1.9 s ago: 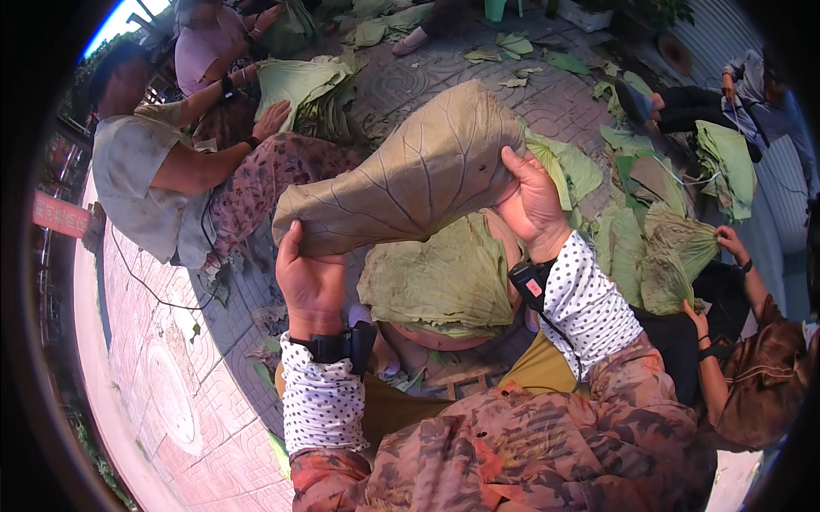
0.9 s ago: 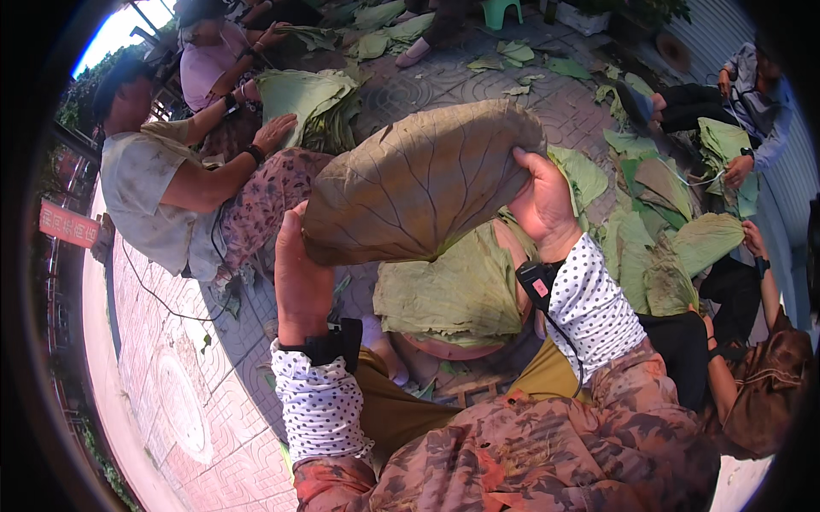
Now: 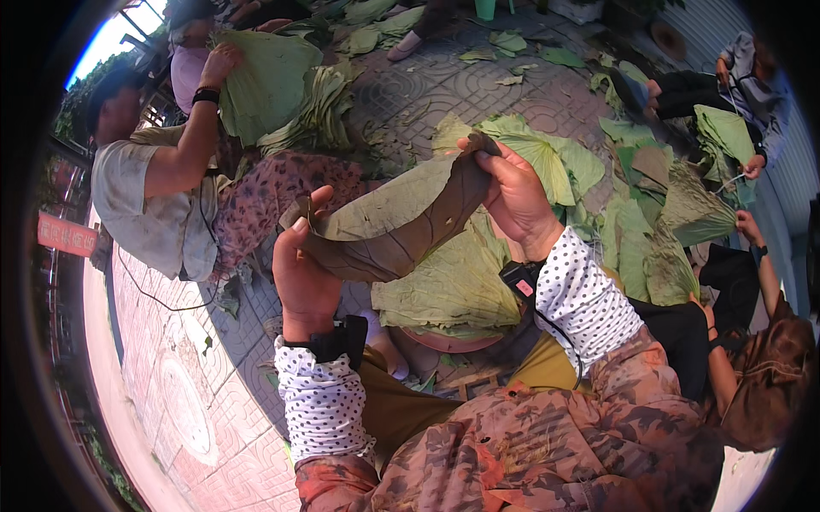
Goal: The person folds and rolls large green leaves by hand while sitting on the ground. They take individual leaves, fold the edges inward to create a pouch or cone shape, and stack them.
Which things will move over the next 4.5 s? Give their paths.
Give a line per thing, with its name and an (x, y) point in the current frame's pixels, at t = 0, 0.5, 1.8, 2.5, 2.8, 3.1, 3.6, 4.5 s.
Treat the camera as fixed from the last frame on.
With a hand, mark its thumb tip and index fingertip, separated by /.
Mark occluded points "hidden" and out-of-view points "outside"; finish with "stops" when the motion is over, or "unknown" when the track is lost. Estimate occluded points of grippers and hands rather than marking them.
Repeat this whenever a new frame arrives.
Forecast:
brown dried lotus leaf: (395, 220) (411, 212) (464, 200) (421, 239) (414, 257) (420, 248) (419, 242) (419, 239)
left hand: (296, 222)/(320, 189) (346, 207)/(350, 197) (425, 184)/(419, 173) (395, 211)/(395, 194) (397, 220)/(398, 216) (400, 212)/(402, 210) stops
right hand: (483, 154)/(466, 142) (477, 154)/(460, 147) (492, 155)/(476, 148) (443, 181)/(427, 180) (421, 202)/(411, 206) (429, 182)/(421, 186) (439, 173)/(429, 173) (442, 168)/(431, 170)

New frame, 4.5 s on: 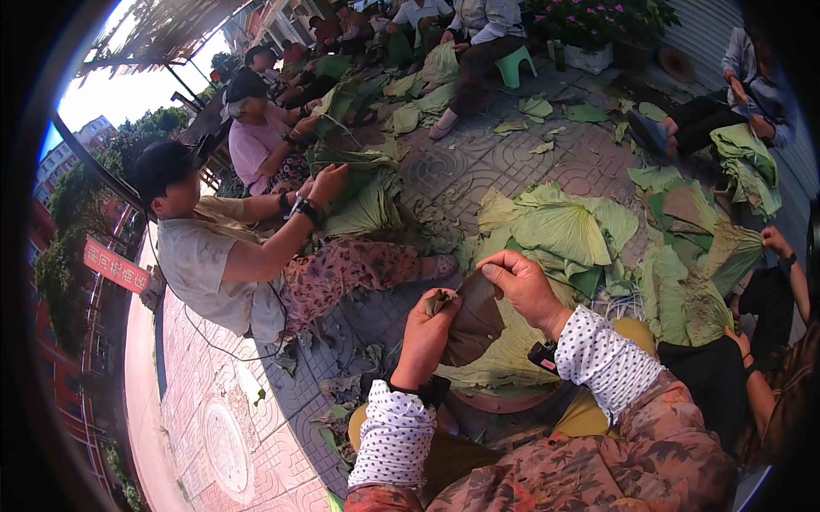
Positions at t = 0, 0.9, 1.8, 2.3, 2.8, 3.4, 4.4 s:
brown dried lotus leaf: (471, 320) (470, 318) (520, 278) (517, 286) (516, 286) (520, 286) (505, 284)
left hand: (456, 298)/(457, 298) (454, 294)/(455, 294) (497, 255)/(498, 253) (501, 260)/(502, 259) (498, 260)/(500, 258) (497, 260)/(497, 258) (486, 258)/(488, 256)
right hand: (486, 268)/(479, 269) (487, 265)/(481, 266) (521, 245)/(517, 238) (522, 245)/(515, 245) (520, 245)/(513, 244) (524, 244)/(517, 243) (510, 267)/(502, 255)

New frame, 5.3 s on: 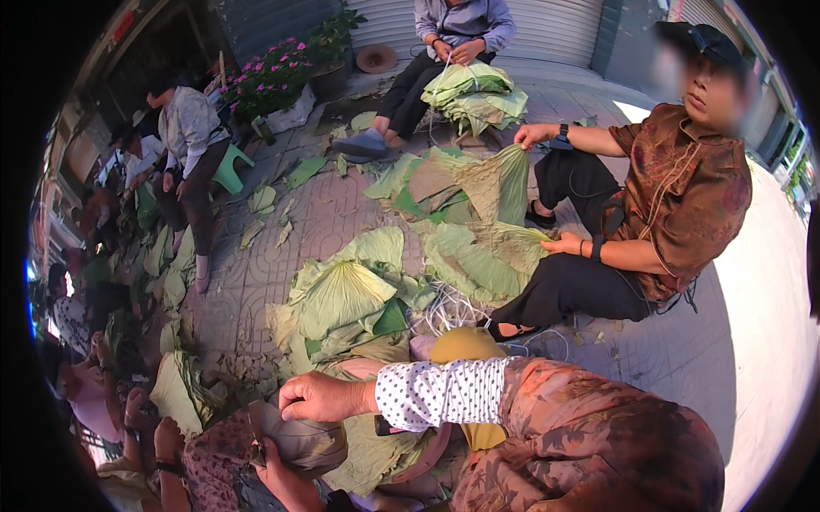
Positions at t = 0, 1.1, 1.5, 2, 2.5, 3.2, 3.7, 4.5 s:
brown dried lotus leaf: (304, 439) (298, 440) (300, 441) (296, 447) (292, 454) (300, 462) (301, 443) (376, 435)
left hand: (269, 436)/(271, 428) (262, 450)/(260, 439) (290, 451)/(273, 430) (275, 465)/(260, 444) (250, 467)/(245, 453) (240, 478)/(241, 466) (246, 486)/(240, 476) (262, 491)/(257, 482)
right hand: (293, 416)/(293, 411) (303, 420)/(303, 417) (321, 431)/(290, 395) (312, 434)/(310, 422) (309, 450)/(306, 441) (307, 458)/(307, 451) (329, 460)/(331, 454) (388, 436)/(384, 424)

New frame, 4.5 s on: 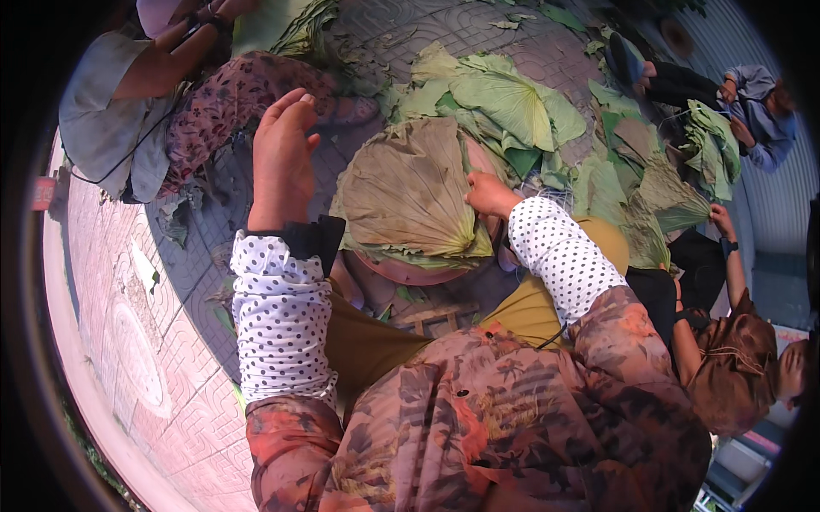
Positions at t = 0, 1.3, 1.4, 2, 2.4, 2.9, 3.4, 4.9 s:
green lotus leaf with pale underside: (504, 101) (504, 101) (504, 101) (504, 101) (504, 101) (499, 78) (399, 70) (482, 161)
left hand: (302, 98)/(303, 88) (308, 100)/(312, 89) (311, 96)/(316, 87) (353, 57)/(358, 51) (410, 45)/(414, 42) (432, 44)/(434, 44) (451, 88)/(443, 53) (398, 190)/(375, 135)
right hand: (463, 192)/(467, 180) (459, 243)/(452, 235) (457, 238)/(447, 229) (518, 160)/(515, 141) (544, 130)/(554, 125) (568, 75)/(559, 71) (538, 86)/(483, 50) (432, 152)/(437, 167)

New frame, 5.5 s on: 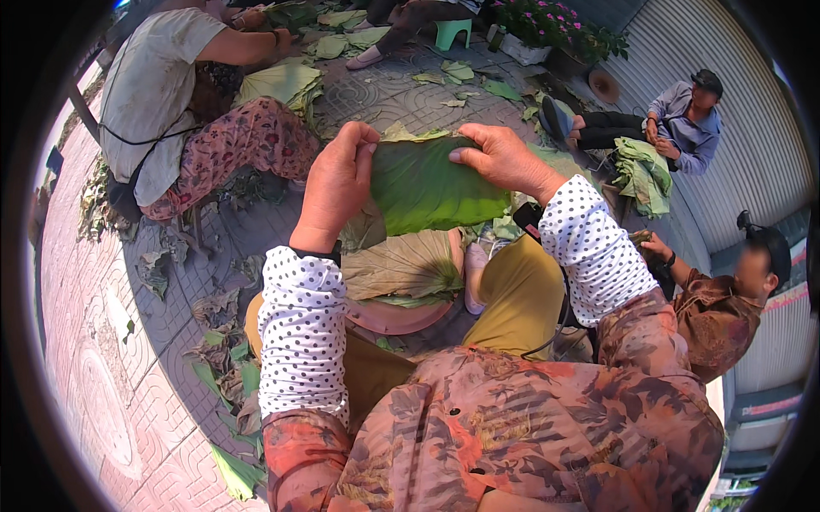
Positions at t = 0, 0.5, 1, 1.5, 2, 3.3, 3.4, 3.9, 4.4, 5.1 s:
green lotus leaf with pale underside: (429, 183) (445, 184) (439, 172) (415, 179) (419, 177) (425, 225) (426, 228) (436, 240) (424, 231) (406, 212)
left hand: (369, 147)/(371, 139) (350, 178)/(351, 168) (351, 170)/(349, 159) (326, 155)/(330, 146) (315, 158)/(318, 147) (415, 164)/(408, 159) (415, 163)/(409, 160) (416, 153)/(406, 160) (435, 175)/(432, 168) (396, 148)/(388, 145)
right hand: (456, 156)/(456, 143) (463, 155)/(462, 146) (482, 147)/(487, 146) (495, 151)/(493, 147) (496, 141)/(491, 144) (430, 160)/(431, 151) (429, 158)/(430, 151) (430, 154)/(434, 148) (443, 167)/(441, 160) (467, 186)/(467, 180)

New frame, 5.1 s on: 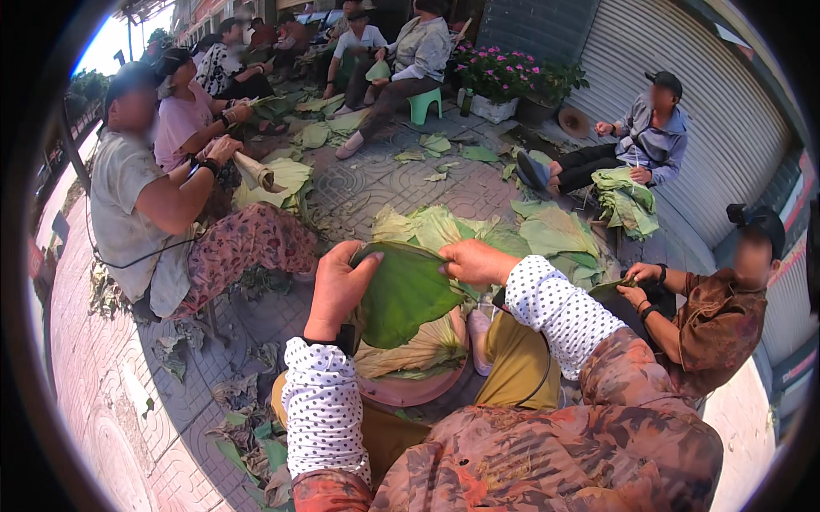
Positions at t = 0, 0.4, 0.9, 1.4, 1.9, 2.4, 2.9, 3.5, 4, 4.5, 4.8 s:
green lotus leaf with pale underside: (404, 292) (430, 252) (400, 286) (398, 354) (394, 348) (369, 341) (390, 314) (401, 315) (389, 321) (404, 281) (369, 315)
left hand: (377, 256)/(371, 253) (414, 267)/(408, 248) (402, 303)/(388, 250) (394, 300)/(385, 279) (392, 292)/(383, 280) (390, 291)/(385, 279) (399, 282)/(390, 267) (405, 275)/(395, 270) (385, 266)/(378, 266) (371, 246)/(365, 249) (354, 257)/(349, 261)
right hand: (444, 271)/(444, 265) (453, 206)/(442, 206) (394, 283)/(380, 282) (429, 292)/(396, 294) (420, 296)/(395, 282) (398, 294)/(391, 284) (416, 270)/(414, 266) (423, 263)/(423, 266) (484, 248)/(487, 250) (518, 235)/(521, 234) (541, 247)/(546, 248)

